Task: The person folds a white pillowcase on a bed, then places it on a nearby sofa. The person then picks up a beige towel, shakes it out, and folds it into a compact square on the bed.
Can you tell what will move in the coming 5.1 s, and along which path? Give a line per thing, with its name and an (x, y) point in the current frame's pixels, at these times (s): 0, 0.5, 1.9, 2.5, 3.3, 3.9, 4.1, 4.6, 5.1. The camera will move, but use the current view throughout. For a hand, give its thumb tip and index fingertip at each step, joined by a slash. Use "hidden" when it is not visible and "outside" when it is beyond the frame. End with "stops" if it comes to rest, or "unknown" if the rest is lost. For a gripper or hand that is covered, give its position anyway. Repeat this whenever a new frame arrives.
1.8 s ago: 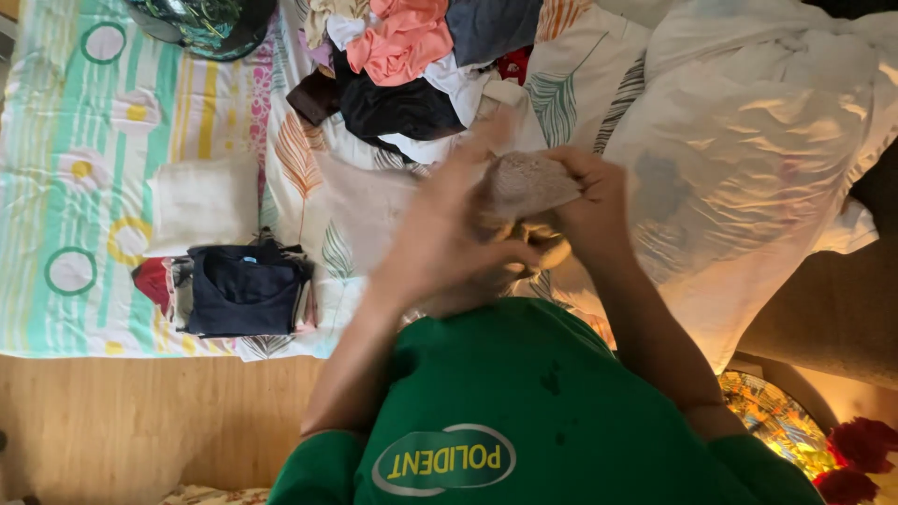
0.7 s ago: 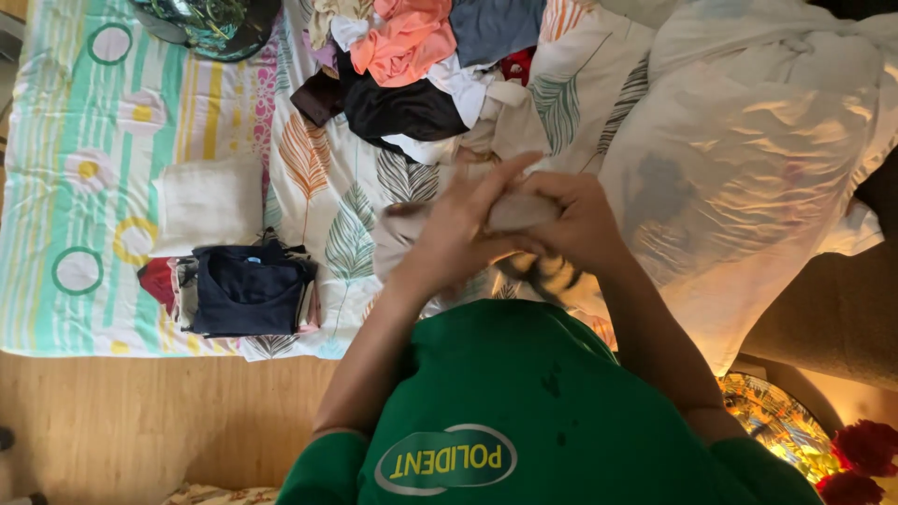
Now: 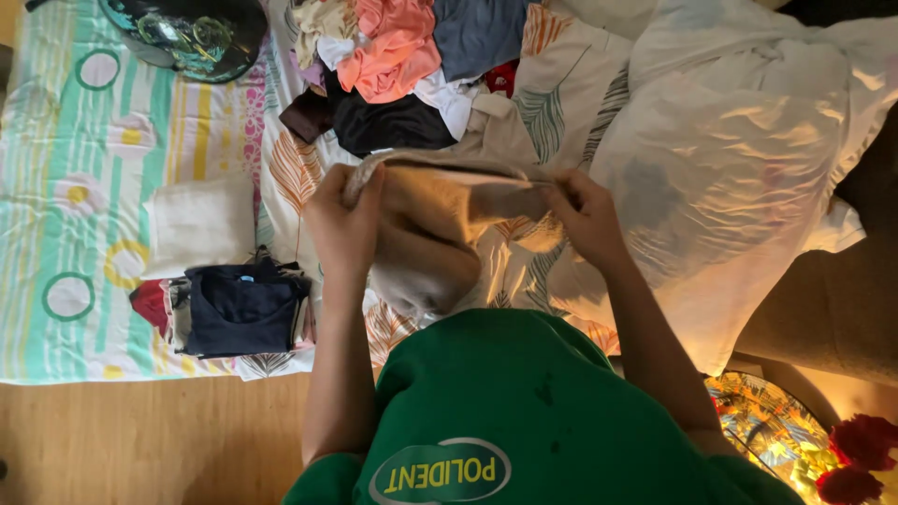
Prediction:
beige towel: (438, 224) (463, 217) (437, 244) (432, 243) (498, 251) (447, 220) (466, 227) (487, 219) (530, 209)
left hand: (377, 171)/(365, 187) (536, 230)/(508, 199) (504, 231)/(488, 216) (499, 220)/(490, 220) (506, 213)/(500, 175) (303, 162)/(315, 164) (324, 160)/(345, 167) (316, 143)/(339, 138) (447, 225)/(447, 201)
right hand: (548, 191)/(543, 184) (551, 149)/(520, 138) (504, 221)/(488, 183) (508, 231)/(510, 186) (531, 210)/(539, 173) (568, 190)/(561, 162) (583, 157)/(584, 144) (618, 142)/(612, 152) (653, 124)/(644, 139)

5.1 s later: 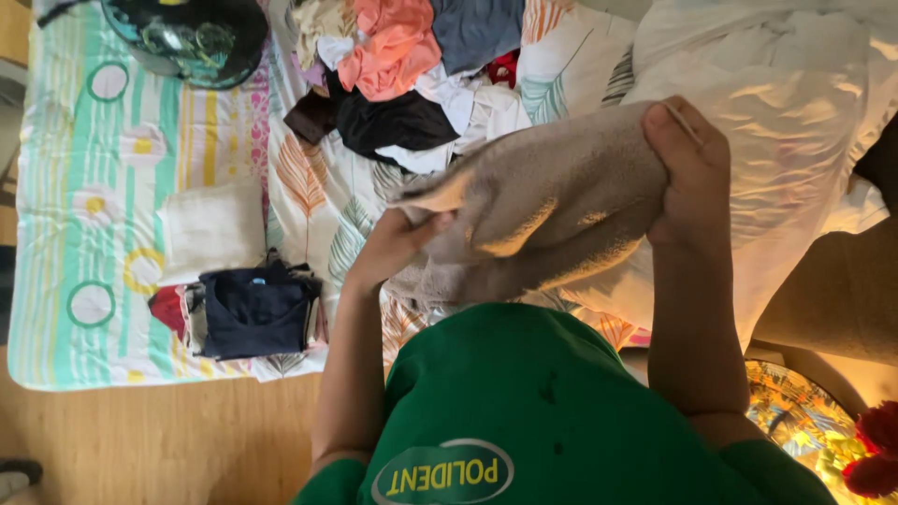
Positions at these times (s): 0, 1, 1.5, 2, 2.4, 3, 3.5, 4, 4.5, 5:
beige towel: (533, 203) (502, 184) (484, 160) (479, 204) (428, 186) (544, 157) (499, 210) (464, 187) (514, 136) (490, 153)
left hand: (450, 221)/(450, 198) (431, 186)/(437, 184) (372, 216)/(382, 118) (430, 163)/(453, 160) (329, 147)/(370, 122) (497, 252)/(493, 205) (472, 183)/(476, 168) (358, 168)/(411, 159) (369, 154)/(408, 136) (353, 134)/(364, 114)
right hand: (657, 113)/(648, 128) (587, 132)/(574, 113) (639, 153)/(622, 118) (553, 207)/(547, 186) (496, 259)/(488, 249) (597, 126)/(582, 113) (574, 217)/(561, 220) (546, 210)/(539, 208) (651, 94)/(637, 76) (655, 100)/(645, 84)

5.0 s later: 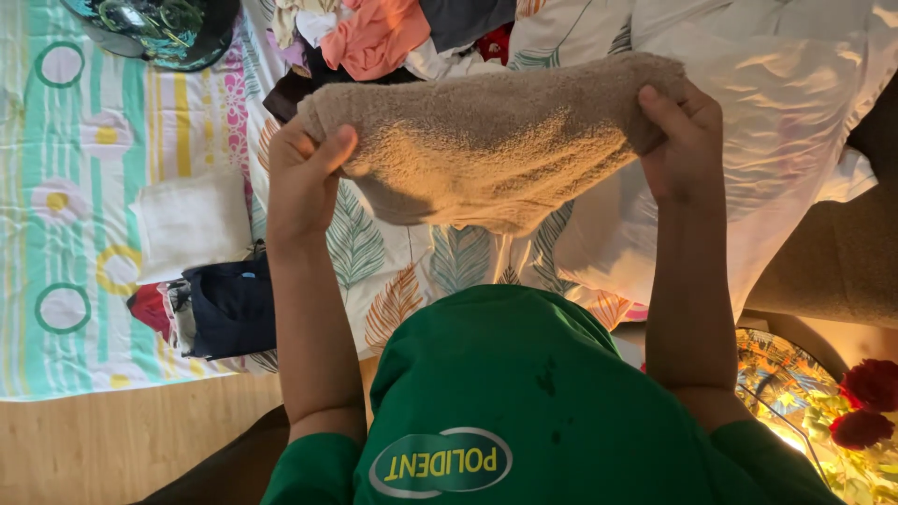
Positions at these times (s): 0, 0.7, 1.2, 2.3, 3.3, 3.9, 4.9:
beige towel: (484, 147) (497, 191) (484, 155) (453, 191) (481, 200) (491, 201) (481, 203)
left hand: (342, 127)/(353, 106) (424, 158)/(444, 171) (360, 127)/(355, 133) (392, 150)/(355, 131) (509, 223)/(509, 188) (487, 194)/(487, 158) (437, 187)/(451, 163)
right hand: (651, 93)/(640, 76) (561, 153)/(559, 152) (621, 114)/(610, 102) (548, 180)/(548, 171) (523, 207)/(522, 183) (528, 207)/(555, 183) (495, 249)/(515, 205)

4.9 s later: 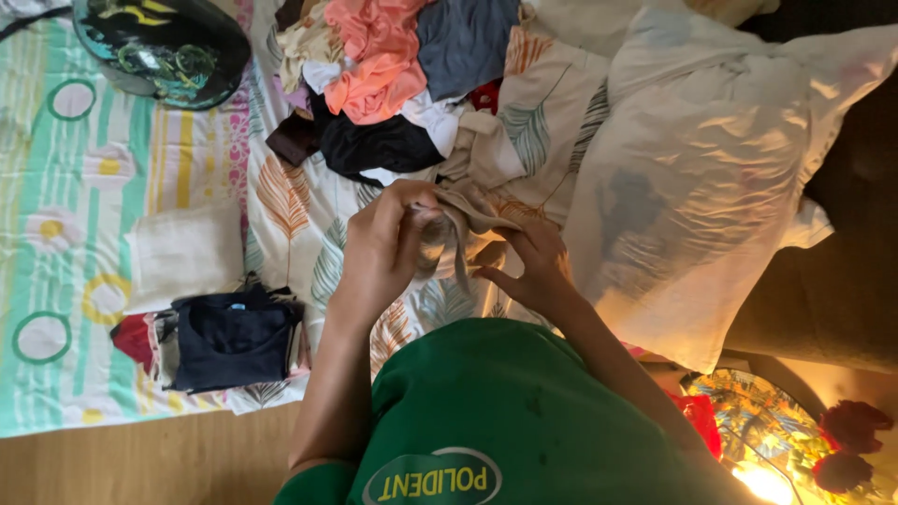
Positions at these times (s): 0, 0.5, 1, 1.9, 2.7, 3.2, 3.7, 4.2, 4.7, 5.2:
beige towel: (460, 231) (455, 229) (453, 232) (454, 228) (446, 233) (445, 239) (447, 223) (438, 215) (437, 207) (420, 213)
left hand: (417, 218)/(429, 195) (419, 189)/(416, 177) (420, 189)/(419, 180) (407, 195)/(408, 180) (395, 188)/(394, 170) (397, 186)/(392, 174) (404, 177)/(400, 156) (393, 163)/(388, 144) (414, 158)/(406, 145) (276, 159)/(268, 149)
right hand: (476, 275)/(495, 232) (476, 273)/(496, 231) (481, 274)/(497, 237) (494, 269)/(501, 236) (492, 270)/(497, 242) (495, 270)/(501, 243) (491, 259)/(501, 234) (455, 285)/(467, 260) (437, 252)/(444, 229) (537, 181)/(544, 166)

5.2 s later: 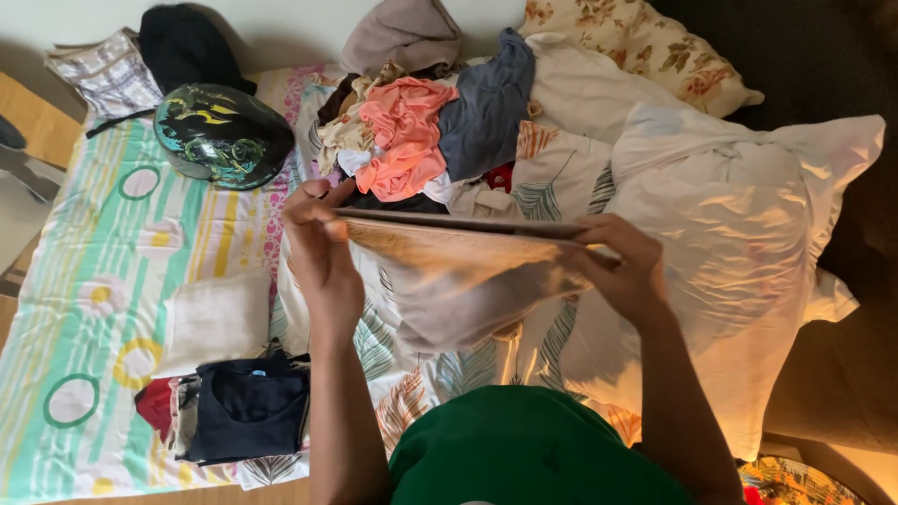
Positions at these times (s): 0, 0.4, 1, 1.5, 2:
beige towel: (460, 274) (482, 287) (505, 298) (515, 295) (528, 279)
left hand: (336, 215)/(332, 206) (521, 293)/(496, 226) (510, 278)/(513, 261) (521, 280)/(523, 256) (404, 260)/(413, 232)
right hand: (569, 251)/(578, 238) (540, 270)/(544, 257) (551, 282)/(553, 266) (574, 261)/(575, 249) (713, 196)/(723, 198)

